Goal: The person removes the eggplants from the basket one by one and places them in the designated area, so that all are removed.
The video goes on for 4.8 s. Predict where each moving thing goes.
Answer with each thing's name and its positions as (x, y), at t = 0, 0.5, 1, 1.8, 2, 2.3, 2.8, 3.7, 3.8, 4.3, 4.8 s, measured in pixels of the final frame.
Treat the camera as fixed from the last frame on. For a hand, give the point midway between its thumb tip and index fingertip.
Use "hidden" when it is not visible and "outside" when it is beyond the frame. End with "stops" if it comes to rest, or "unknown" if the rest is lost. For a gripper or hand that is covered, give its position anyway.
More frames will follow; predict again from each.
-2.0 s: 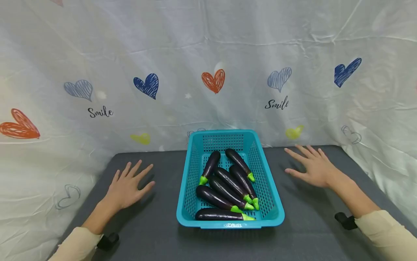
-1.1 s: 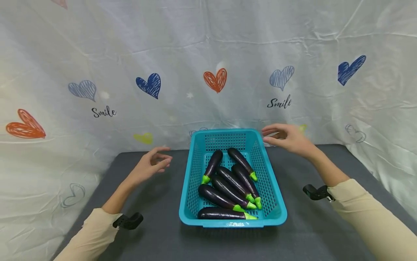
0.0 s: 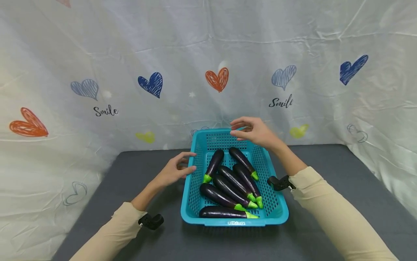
purple eggplant with green stem: (214, 165) (214, 165) (214, 165) (214, 165) (214, 165) (214, 165) (211, 165) (208, 165) (208, 165) (206, 165) (208, 158)
right hand: (230, 130) (219, 133) (212, 138) (214, 148) (214, 149) (212, 151) (209, 155) (207, 155) (207, 154) (205, 152) (207, 143)

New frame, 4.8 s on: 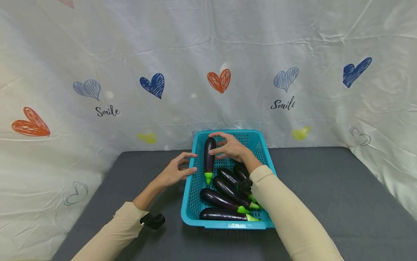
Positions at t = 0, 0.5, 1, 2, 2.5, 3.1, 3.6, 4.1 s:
purple eggplant with green stem: (209, 159) (213, 147) (223, 142) (243, 144) (262, 141) (288, 142) (297, 152) (292, 161)
right hand: (208, 144) (212, 132) (223, 126) (244, 127) (263, 123) (290, 125) (299, 137) (292, 147)

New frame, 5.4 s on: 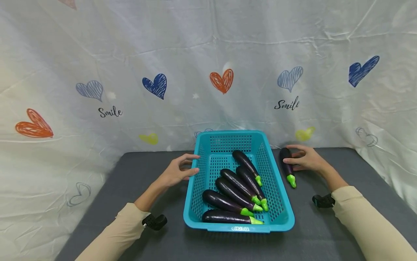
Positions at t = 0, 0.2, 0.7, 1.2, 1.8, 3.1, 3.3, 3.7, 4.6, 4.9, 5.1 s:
right hand: (284, 154) (284, 154) (291, 152) (294, 143) (286, 135) (251, 124) (242, 124) (229, 129) (225, 141) (227, 144) (229, 145)

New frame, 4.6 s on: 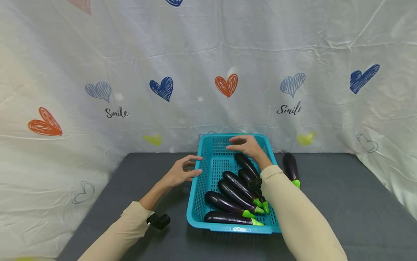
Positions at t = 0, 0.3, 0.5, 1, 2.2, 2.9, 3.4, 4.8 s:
purple eggplant with green stem: (248, 167) (248, 167) (248, 167) (248, 167) (245, 164) (245, 160) (243, 157) (232, 148)
right hand: (228, 144) (230, 147) (232, 148) (232, 153) (230, 150) (231, 145) (230, 141) (224, 134)

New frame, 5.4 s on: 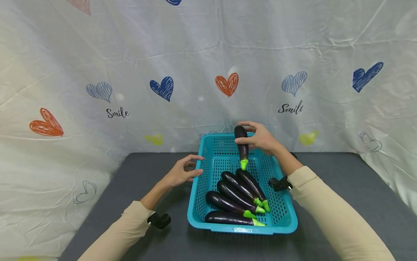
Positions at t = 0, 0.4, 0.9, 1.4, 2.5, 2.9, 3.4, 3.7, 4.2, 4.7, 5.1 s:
purple eggplant with green stem: (242, 146) (249, 140) (260, 138) (272, 138) (300, 147) (307, 152) (310, 160) (311, 163) (310, 165) (307, 166) (303, 168)
right hand: (236, 132) (244, 128) (255, 126) (268, 126) (299, 135) (305, 140) (307, 148) (307, 152) (305, 155) (304, 157) (303, 158)

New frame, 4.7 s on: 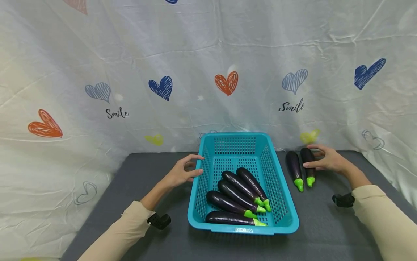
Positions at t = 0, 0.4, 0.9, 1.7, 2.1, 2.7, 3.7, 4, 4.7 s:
right hand: (305, 156) (305, 157) (307, 151) (295, 135) (281, 129) (265, 125) (231, 130) (228, 134) (229, 151)

